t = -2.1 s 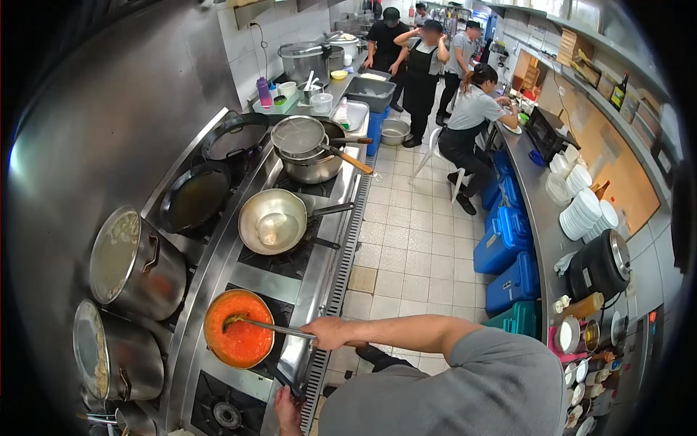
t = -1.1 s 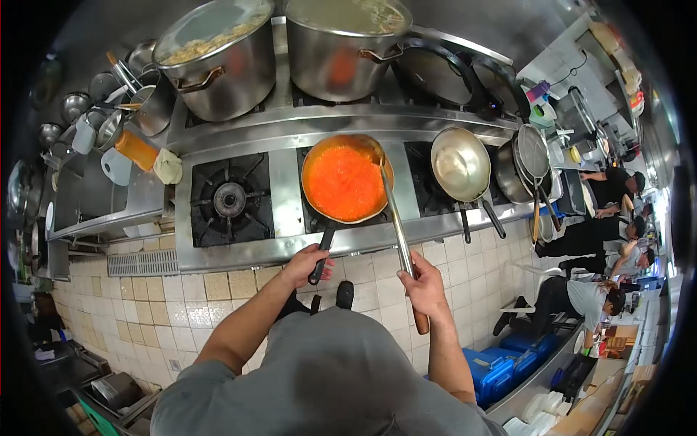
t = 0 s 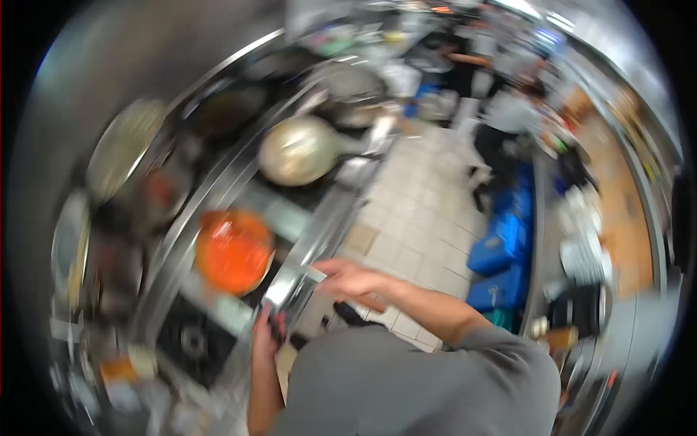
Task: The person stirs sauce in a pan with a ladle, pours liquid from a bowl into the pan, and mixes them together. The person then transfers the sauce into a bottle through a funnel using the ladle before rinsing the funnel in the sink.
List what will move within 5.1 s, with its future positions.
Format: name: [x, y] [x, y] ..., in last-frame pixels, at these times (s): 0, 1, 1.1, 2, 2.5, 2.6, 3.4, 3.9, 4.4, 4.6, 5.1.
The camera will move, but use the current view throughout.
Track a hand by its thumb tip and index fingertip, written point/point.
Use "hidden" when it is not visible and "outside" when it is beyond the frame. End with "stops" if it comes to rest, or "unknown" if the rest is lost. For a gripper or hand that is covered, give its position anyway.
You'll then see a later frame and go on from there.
frying pan with black handle: [235, 253] [239, 254] [241, 256] [246, 365] outside outside outside outside outside outside outside
metal ladle with wooden handle: [285, 263] [284, 283] [293, 282] [290, 357] outside outside outside outside outside outside outside
left hand: [266, 306]/[272, 308] [269, 309]/[272, 310] [274, 310]/[273, 312] [318, 393]/[319, 399] outside outside outside outside outside outside outside
right hand: [319, 287]/[308, 274] [294, 297]/[302, 301] [303, 301]/[307, 303] [335, 350]/[321, 350] outside outside outside outside outside outside outside

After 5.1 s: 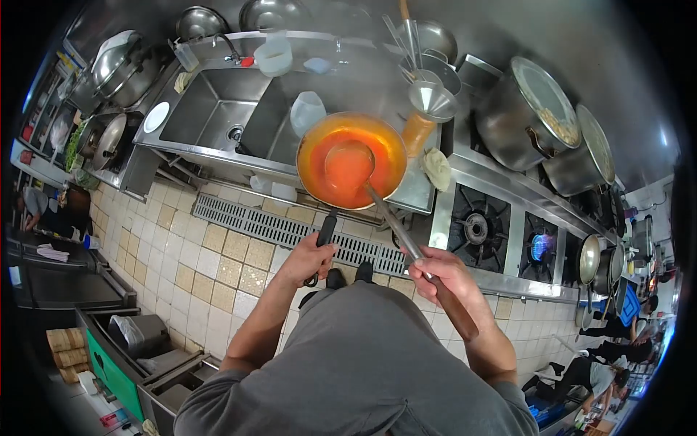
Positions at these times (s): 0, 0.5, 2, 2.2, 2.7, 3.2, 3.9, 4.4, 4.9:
frying pan with black handle: [351, 161] [370, 108] [390, 47] [398, 46] [419, 48] [431, 48] [435, 46] [439, 46] [444, 48]
metal ladle with wooden handle: [392, 220] [475, 155] [489, 129] [494, 136] [511, 124] [512, 130] [510, 134] [513, 138] [517, 145]
left hand: [337, 246]/[329, 249] [350, 196]/[344, 198] [348, 110]/[343, 112] [355, 109]/[349, 110] [371, 104]/[365, 105] [381, 96]/[373, 99] [383, 92]/[376, 93] stops
right hand: [421, 260]/[405, 252] [508, 190]/[480, 185] [491, 180]/[485, 167] [493, 192]/[493, 168] [513, 182]/[508, 156] [510, 184]/[507, 157] [509, 187]/[506, 162] [511, 193]/[509, 165] [513, 200]/[512, 171]

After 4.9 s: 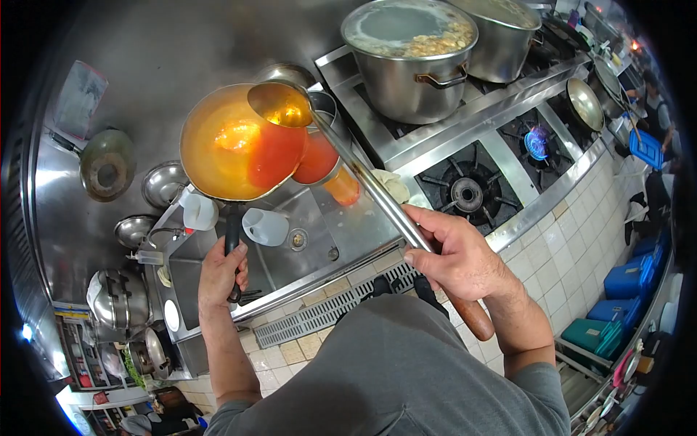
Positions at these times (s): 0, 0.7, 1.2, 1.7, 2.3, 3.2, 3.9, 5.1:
frying pan with black handle: [243, 143] [244, 139] [246, 136] [243, 133] [248, 124] [246, 129] stops
metal ladle with wooden handle: [370, 183] [377, 185] [374, 186] [374, 185] [372, 188] [343, 172] [324, 140] [338, 163]
right hand: [411, 258]/[393, 214] [418, 263]/[399, 220] [415, 262]/[396, 217] [414, 263]/[396, 215] [415, 262]/[396, 214] [399, 225]/[387, 192] [410, 187]/[391, 150] [405, 207]/[386, 173]

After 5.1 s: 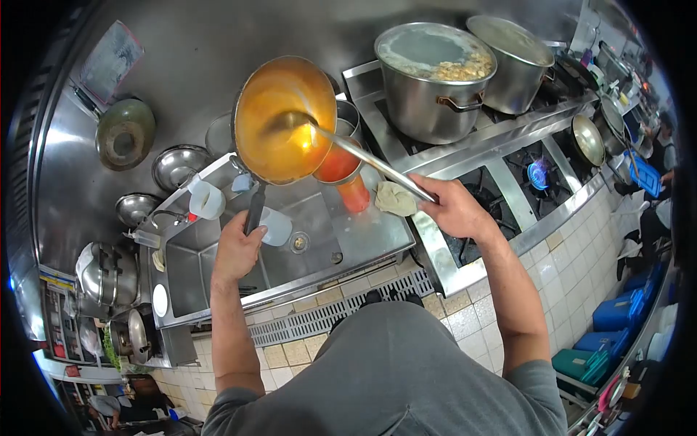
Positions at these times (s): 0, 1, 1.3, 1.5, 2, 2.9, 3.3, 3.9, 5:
frying pan with black handle: [285, 121] [289, 116] [291, 113] [291, 117] [293, 115] [293, 117] [302, 114] [300, 116] [304, 119]
metal ladle with wooden handle: [368, 159] [389, 159] [392, 168] [389, 167] [386, 169] [390, 167] [380, 152] [412, 168] [400, 152]
left hand: [265, 231]/[262, 223] [270, 225]/[268, 221] [272, 224]/[270, 216] [272, 226]/[270, 217] [273, 225]/[271, 217] [276, 225]/[274, 215] [278, 225]/[277, 217] [276, 227]/[273, 219] [276, 232]/[273, 221]
right hand: [422, 206]/[408, 174] [429, 203]/[420, 175] [428, 209]/[422, 182] [429, 215]/[424, 185] [424, 215]/[417, 186] [438, 209]/[427, 182] [423, 195]/[413, 161] [472, 198]/[439, 171] [438, 203]/[430, 171]

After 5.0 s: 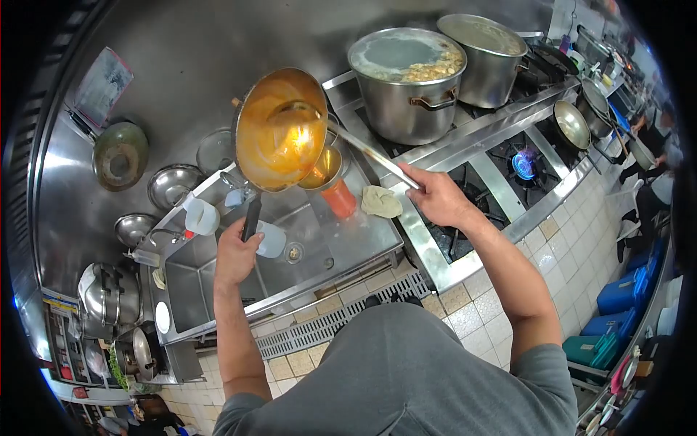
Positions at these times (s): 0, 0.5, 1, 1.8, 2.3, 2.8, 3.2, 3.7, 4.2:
frying pan with black handle: [281, 131] [285, 126] [290, 125] [289, 127] [297, 123] [260, 138] [226, 236] [283, 242] [285, 250]
metal ladle with wooden handle: [370, 153] [369, 151] [386, 161] [383, 139] [394, 143] [391, 147] [275, 236] [289, 249] [273, 249]
left hand: [262, 236]/[259, 227] [264, 233]/[260, 229] [267, 232]/[263, 225] [265, 234]/[259, 220] [271, 234]/[265, 219] [258, 247]/[252, 235] [219, 307]/[218, 307] [269, 281]/[268, 285] [247, 210]/[244, 201]
right hand: [411, 197]/[401, 167] [429, 184]/[406, 156] [448, 182]/[417, 157] [438, 168]/[415, 143] [455, 166]/[427, 140] [464, 175]/[434, 147] [342, 253]/[324, 234] [302, 263]/[306, 265] [309, 268]/[317, 270]

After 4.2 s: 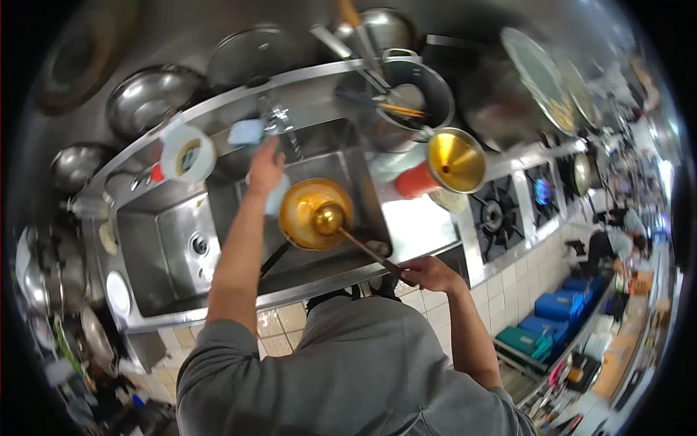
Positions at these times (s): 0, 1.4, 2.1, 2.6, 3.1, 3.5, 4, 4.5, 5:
metal ladle with wooden handle: [363, 246] [338, 236] stops
stainless steel funnel: [455, 160] [480, 174] [308, 184] [306, 190] [282, 181] [278, 165] [308, 162] [281, 177] [288, 190]
left hand: [280, 161]/[275, 146] [287, 127]/[294, 126] [274, 137]/[280, 136] [280, 144]/[281, 140] [263, 174]/[257, 168] [259, 181]/[252, 174] [289, 150]/[284, 139] [264, 191]/[255, 189] [279, 221]/[266, 211]
right hand: [406, 274]/[404, 273] [502, 208]/[503, 185] [321, 195]/[330, 187] [329, 198]/[327, 192] [308, 183]/[301, 178] [303, 155]/[297, 144] [330, 178]/[331, 159] [314, 175]/[307, 165] [291, 163]/[294, 159]

